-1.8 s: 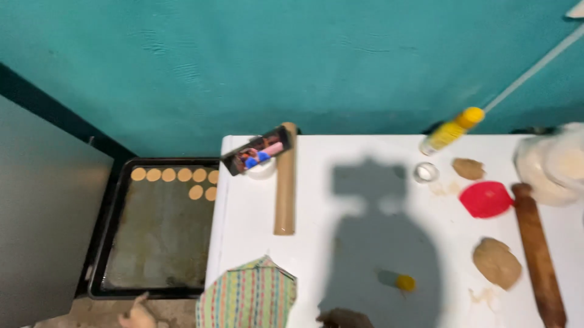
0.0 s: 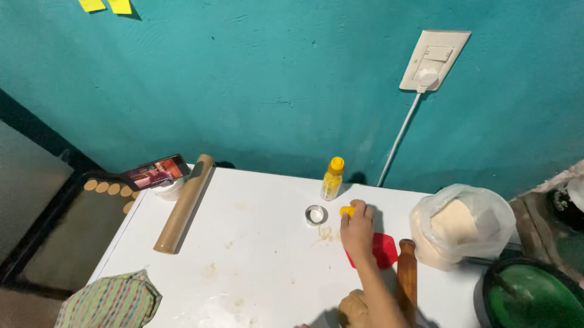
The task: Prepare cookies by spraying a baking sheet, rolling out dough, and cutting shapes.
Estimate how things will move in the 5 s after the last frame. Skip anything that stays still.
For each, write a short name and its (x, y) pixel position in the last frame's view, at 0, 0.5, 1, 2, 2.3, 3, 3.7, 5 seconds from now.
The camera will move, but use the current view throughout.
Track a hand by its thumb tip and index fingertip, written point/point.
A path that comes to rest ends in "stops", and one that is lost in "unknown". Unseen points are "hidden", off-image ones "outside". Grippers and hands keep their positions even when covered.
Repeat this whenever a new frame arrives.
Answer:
small yellow cap: (347, 212) (342, 198) stops
large piece of brown dough: (354, 309) (354, 309) (354, 309) outside outside outside (277, 310) (275, 295)
small piece of brown dough: (355, 217) (355, 217) (355, 217) (355, 217) (355, 217) (355, 217) (355, 217) (295, 278)
right hand: (344, 214)/(352, 203) (357, 206)/(367, 195) (418, 209)/(419, 207) (299, 250)/(301, 241) (249, 254)/(251, 247) (298, 273)/(298, 265) (379, 270)/(383, 265) (296, 286)/(299, 263)

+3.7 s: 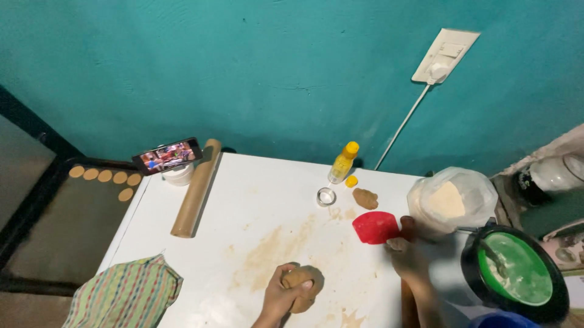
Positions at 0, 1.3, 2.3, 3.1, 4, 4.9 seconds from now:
large piece of brown dough: (302, 286) (300, 273) (313, 263) (318, 280) (312, 295) (322, 303)
small piece of brown dough: (365, 198) (314, 257) hidden hidden hidden hidden
left hand: (309, 279)/(299, 268) (296, 264)/(291, 241) (341, 278)/(299, 233) (315, 281)/(300, 262) (322, 309)/(312, 280) (271, 274)/(287, 266)
right hand: (386, 247)/(389, 243) (315, 264)/(315, 244) (330, 253)/(315, 245) (333, 257)/(332, 251) (317, 287)/(329, 277) (344, 280)/(337, 269)

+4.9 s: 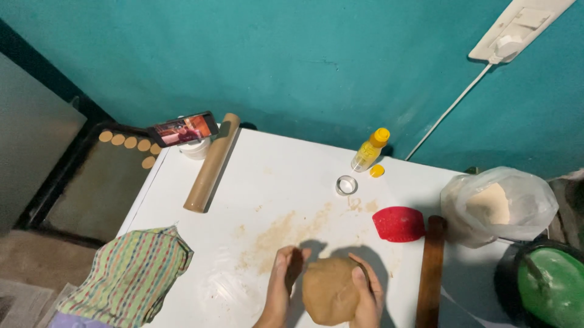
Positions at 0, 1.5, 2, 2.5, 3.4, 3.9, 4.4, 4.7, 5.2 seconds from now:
large piece of brown dough: (331, 290) (309, 266) (310, 257) stops
round metal cookie cutter: (346, 185) (396, 186) stops
wooden rolling pin: (431, 280) (431, 280) (431, 280) (377, 269) (304, 254) (309, 252) (303, 278) (304, 244) (301, 284)
left hand: (281, 255)/(298, 248) (336, 291)/(330, 259) (326, 280)/(311, 246) (275, 287)/(288, 258) (281, 231)/(271, 202) (290, 217)/(278, 192) (279, 292)/(272, 261) (285, 226)/(276, 202) (280, 272)/(273, 248)
right hand: (357, 270)/(351, 257) (395, 206)/(405, 200) unknown

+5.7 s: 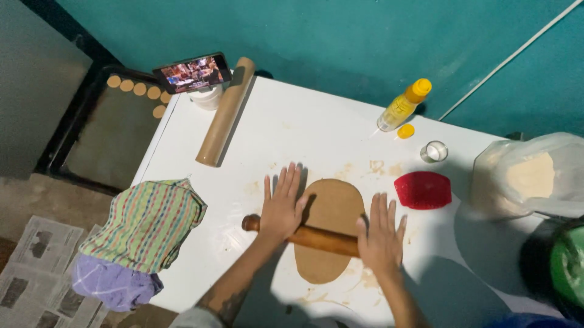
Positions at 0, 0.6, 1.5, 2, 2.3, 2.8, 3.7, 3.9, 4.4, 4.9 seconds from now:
large piece of brown dough: (328, 229) (328, 229) (328, 229) (328, 229) (328, 229) (332, 219) (371, 249) (350, 249) (332, 227) (327, 225)
wooden rolling pin: (321, 240) (328, 230) (337, 170) (338, 156) (319, 148) (238, 227) (232, 229) stops
left hand: (307, 198)/(296, 170) (311, 229)/(296, 196) (315, 173)/(308, 143) (320, 142)/(309, 131) (292, 177)/(285, 157) (238, 258)/(219, 243) (317, 269)/(324, 253) (297, 232)/(296, 232) (283, 209)/(272, 187) (234, 266)/(209, 250)
right hand: (359, 222)/(379, 199) (364, 236)/(384, 210) (367, 178)/(383, 148) (372, 138)/(375, 140) (375, 127)/(377, 121) (335, 175)/(345, 166) (426, 245)/(423, 236) (410, 250)/(410, 245) (386, 237)/(392, 233) (351, 247)/(362, 222)

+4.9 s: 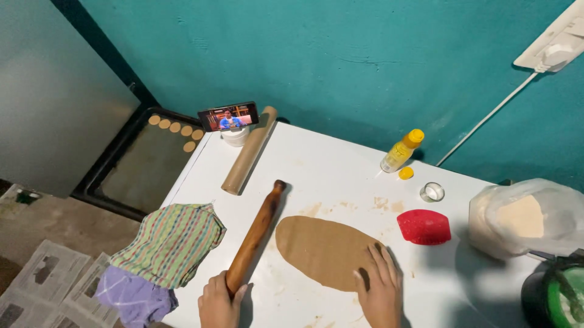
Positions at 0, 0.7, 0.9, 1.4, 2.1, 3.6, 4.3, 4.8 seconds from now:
wooden rolling pin: (248, 252) (320, 238) (322, 221) (326, 212) (321, 235) (374, 229) (354, 249) (344, 294)
left hand: (246, 287)/(224, 270) (293, 222)/(287, 192) (299, 180)/(298, 161) (295, 217)/(303, 191) (306, 206)/(304, 188) (352, 207)/(348, 185) (326, 247)/(335, 228) (310, 302)/(311, 274)
right hand: (357, 272)/(367, 249) (339, 244)/(360, 219) (356, 205)/(377, 190) (345, 235)/(350, 209) (324, 252)/(352, 220) (408, 235)/(414, 217) (375, 260)/(384, 227) (374, 322)/(387, 297)

